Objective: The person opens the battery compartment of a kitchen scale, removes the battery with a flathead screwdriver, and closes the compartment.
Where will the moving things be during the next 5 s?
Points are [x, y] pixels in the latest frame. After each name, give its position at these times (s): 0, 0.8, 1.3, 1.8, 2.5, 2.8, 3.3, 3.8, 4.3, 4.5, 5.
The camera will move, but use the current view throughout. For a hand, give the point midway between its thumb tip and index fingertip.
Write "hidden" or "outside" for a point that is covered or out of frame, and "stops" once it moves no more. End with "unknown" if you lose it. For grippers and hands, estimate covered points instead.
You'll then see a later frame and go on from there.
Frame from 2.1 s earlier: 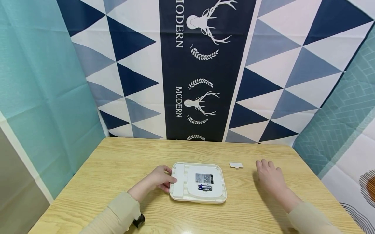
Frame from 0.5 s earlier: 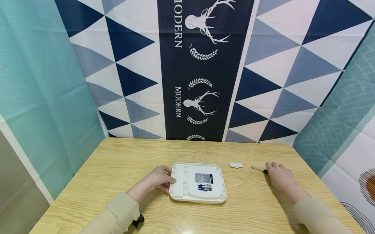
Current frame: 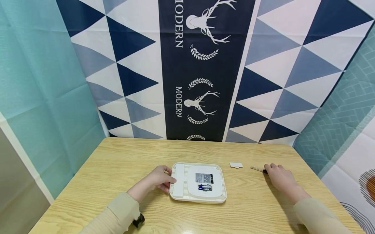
yellow-handled flathead screwdriver: [265, 172] [255, 161] [249, 157] [243, 156] [234, 165] [231, 171] [228, 177] [225, 181] [223, 181] stops
right hand: [276, 171] [265, 161] [258, 157] [254, 156] [245, 163] [243, 169] [238, 174] [236, 177] [233, 178] [232, 178] [229, 178]

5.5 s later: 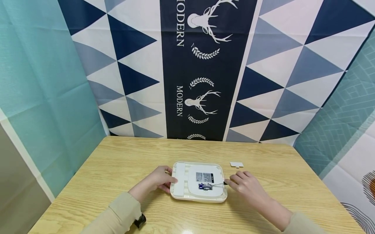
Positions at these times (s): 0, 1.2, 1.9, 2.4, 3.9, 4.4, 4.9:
yellow-handled flathead screwdriver: [226, 183] [228, 185] [229, 181] [229, 179] [222, 183] [220, 183] [217, 183]

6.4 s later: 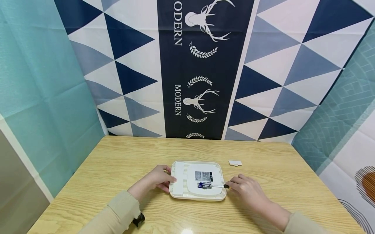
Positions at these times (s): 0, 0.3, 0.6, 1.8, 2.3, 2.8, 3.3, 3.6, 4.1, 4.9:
yellow-handled flathead screwdriver: [227, 187] [229, 187] [229, 186] [239, 167] [247, 162] [249, 156] [249, 158] [249, 160] stops
right hand: [235, 186] [235, 187] [234, 188] [243, 168] [250, 163] [252, 158] [252, 159] [252, 162] stops

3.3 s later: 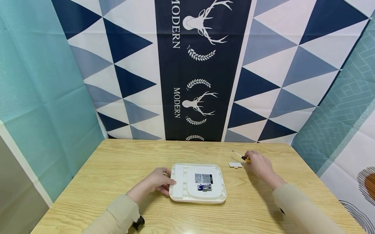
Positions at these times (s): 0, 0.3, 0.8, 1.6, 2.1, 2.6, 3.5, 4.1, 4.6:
right hand: [252, 161] [252, 163] [252, 164] [253, 164] [253, 161] [249, 160] [238, 157] [228, 163] [220, 173]

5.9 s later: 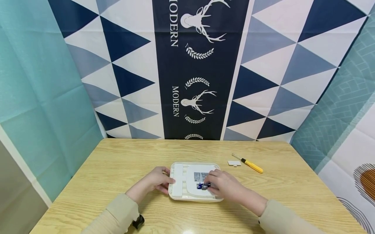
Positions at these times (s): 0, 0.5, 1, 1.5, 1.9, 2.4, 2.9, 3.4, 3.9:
blue and silver battery: [203, 187] [204, 186] [204, 185] [205, 184] [212, 179] [219, 172] [228, 168] [232, 167] [234, 168]
right hand: [212, 186] [213, 186] [214, 185] [216, 182] [222, 177] [230, 172] [238, 168] [242, 167] [244, 168]

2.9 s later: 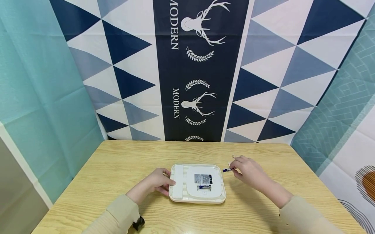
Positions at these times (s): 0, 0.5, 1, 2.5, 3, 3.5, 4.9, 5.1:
right hand: [238, 169] [242, 169] [244, 169] [243, 174] [244, 173] [241, 171] [224, 172] [221, 175]

